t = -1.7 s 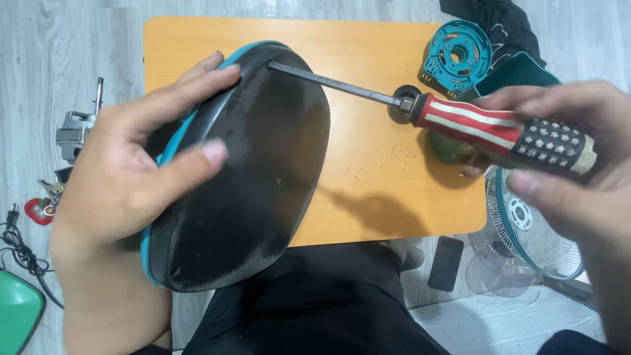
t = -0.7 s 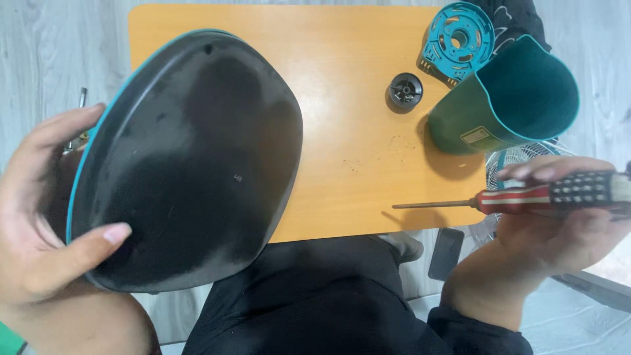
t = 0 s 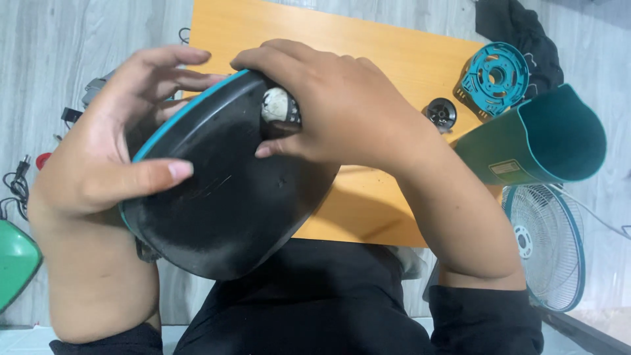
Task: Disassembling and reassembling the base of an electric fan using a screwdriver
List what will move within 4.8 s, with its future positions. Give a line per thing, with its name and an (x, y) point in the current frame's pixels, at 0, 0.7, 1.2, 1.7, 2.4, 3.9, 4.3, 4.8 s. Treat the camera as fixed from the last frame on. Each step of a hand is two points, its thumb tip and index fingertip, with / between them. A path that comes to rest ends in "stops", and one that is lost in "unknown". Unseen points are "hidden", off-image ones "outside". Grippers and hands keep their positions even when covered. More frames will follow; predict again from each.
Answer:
teal fan body with black base: (227, 177) (222, 177) (232, 151) (237, 136) (248, 123) (240, 118) (251, 116) (254, 117)
screwdriver with American flag handle: (281, 116) (307, 104) (330, 83) (334, 95) (346, 206) (341, 215) (296, 241) (559, 152)
left hand: (188, 168)/(201, 59) (170, 233)/(128, 122) (196, 167)/(148, 41) (202, 117)/(144, 96) (205, 80)/(190, 66) (188, 156)/(207, 57) (208, 161)/(214, 57) (212, 155)/(216, 59)
right hand: (263, 154)/(239, 61) (273, 133)/(266, 61) (292, 100)/(295, 42) (297, 100)/(318, 30) (205, 256)/(148, 190) (220, 243)/(198, 210) (263, 245)/(264, 210) outside

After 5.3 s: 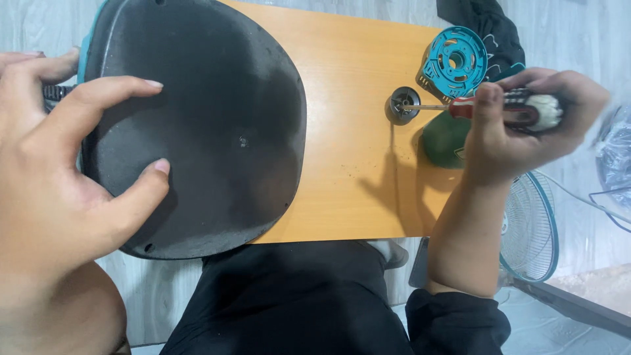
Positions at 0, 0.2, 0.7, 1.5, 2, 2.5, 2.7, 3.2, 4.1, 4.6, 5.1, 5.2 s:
screwdriver with American flag handle: (468, 108) (454, 105) (497, 147) (394, 120) (368, 114) (367, 115) (365, 146) (314, 175) (308, 171) (315, 167) (342, 174) (347, 178)
small silver screw: hidden hidden (368, 107) (193, 159) (172, 156) (172, 143) (171, 143) (174, 141) (174, 143) (170, 130) stops
left hand: (163, 163)/(149, 88) (164, 161)/(156, 100) (171, 156)/(171, 118) (198, 173)/(182, 132) (183, 166)/(180, 143) (174, 157)/(172, 151) (172, 151)/(171, 152) (167, 143)/(173, 139) (163, 139)/(169, 137) (155, 137)/(159, 139) (159, 140)/(168, 140) (159, 139)/(169, 141)
right hand: (494, 80)/(536, 89) (472, 77)/(512, 88) (604, 203)/(615, 154) (603, 135)/(560, 75) (575, 113)/(533, 61) (469, 88)/(463, 88) (414, 136)/(418, 132) (356, 163)/(356, 163) (347, 164)/(343, 162) (360, 163)/(358, 162) (416, 190)/(423, 187) (426, 199)/(439, 199)

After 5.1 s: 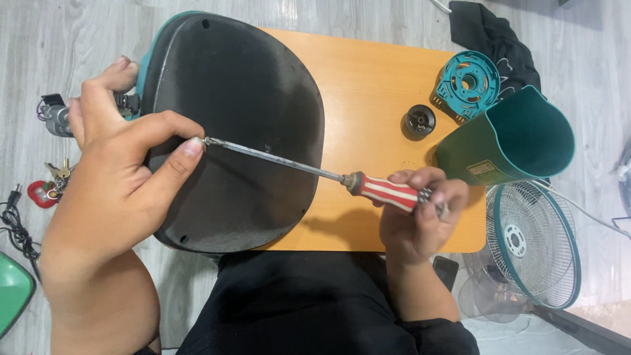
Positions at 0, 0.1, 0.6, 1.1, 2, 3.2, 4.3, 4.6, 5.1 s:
teal fan body with black base: (233, 131) (233, 132) (231, 132) (229, 131) (226, 129) (220, 136) stops
screwdriver with American flag handle: (357, 183) (362, 187) (370, 190) (384, 173) (362, 263) (319, 283) (294, 306) (295, 311) (290, 317)
small silver screw: (205, 140) (205, 140) (204, 145) (213, 131) (188, 239) hidden hidden hidden hidden
left hand: (196, 145)/(203, 146) (196, 144)/(204, 146) (196, 145)/(205, 144) (188, 148)/(201, 121) (181, 148)/(203, 112) (172, 153)/(194, 109) stops
right hand: (428, 200)/(434, 198) (437, 209)/(449, 210) (439, 236)/(486, 217) (455, 208)/(496, 195) (455, 310)/(516, 300) (411, 299)/(393, 266) outside outside outside/(391, 349)

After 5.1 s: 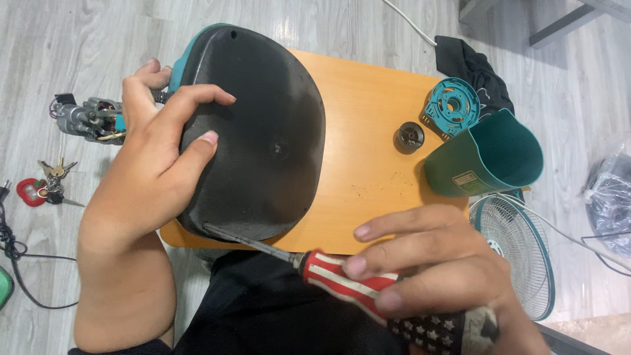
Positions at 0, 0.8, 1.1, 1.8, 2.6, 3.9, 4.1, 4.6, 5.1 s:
teal fan body with black base: (248, 132) (199, 99) (161, 62) (163, 75) (223, 92) (348, 120) (352, 118) (355, 120) (352, 124)
screwdriver with American flag handle: (320, 270) (305, 218) (273, 125) (259, 122) (399, 240) (435, 257) (435, 254) (441, 258) (487, 269)
left hand: (204, 140)/(228, 104) (174, 125)/(138, 88) (196, 133)/(142, 85) (136, 97)/(81, 63) (226, 124)/(109, 1) (353, 93)/(351, 57) (352, 95)/(346, 61) (343, 94)/(333, 73) (343, 99)/(341, 69)
right hand: (434, 321)/(404, 295) (316, 237)/(367, 225) (273, 140)/(294, 126) (264, 129)/(289, 107) (430, 270)/(479, 227) (455, 295)/(552, 298) (459, 285)/(521, 281) (496, 308)/(526, 280) (569, 338)/(565, 285)

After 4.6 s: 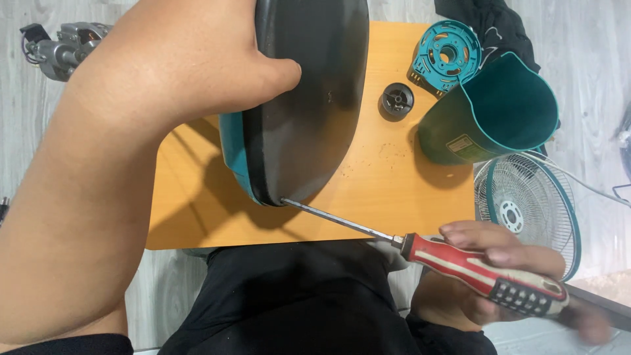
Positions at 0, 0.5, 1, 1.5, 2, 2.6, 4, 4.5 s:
teal fan body with black base: (294, 99) (288, 104) (278, 110) (261, 102) (262, 99) (279, 94) (222, 177) (219, 182)
screwdriver with American flag handle: (419, 249) (479, 254) (360, 76) (349, 67) (356, 40) (398, 38) (328, 200) (345, 198)
left hand: (271, 67)/(252, 41) (270, 75)/(261, 34) (272, 94)/(264, 9) (142, 120)/(142, 123) (140, 34)/(156, 45) (91, 2)/(100, 17) (192, 37)/(182, 48) (212, 59)/(206, 79)
right hand: (482, 307)/(520, 272) (577, 333)/(573, 271) (323, 63)/(336, 61) (313, 37)/(329, 42) (328, 47)/(335, 44) (363, 46)/(359, 38) (281, 202)/(317, 188) (296, 210)/(332, 193)

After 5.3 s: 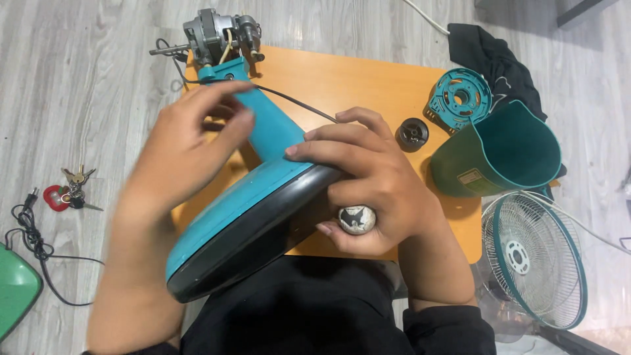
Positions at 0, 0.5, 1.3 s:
teal fan body with black base: (258, 197) (295, 187) (313, 194)
screwdriver with American flag handle: (355, 218) (418, 219) (470, 290)
left hand: (247, 115)/(254, 88) (295, 217)/(349, 136) (289, 229)/(343, 144)
right hand: (317, 225)/(340, 210) (403, 258)/(404, 234) outside

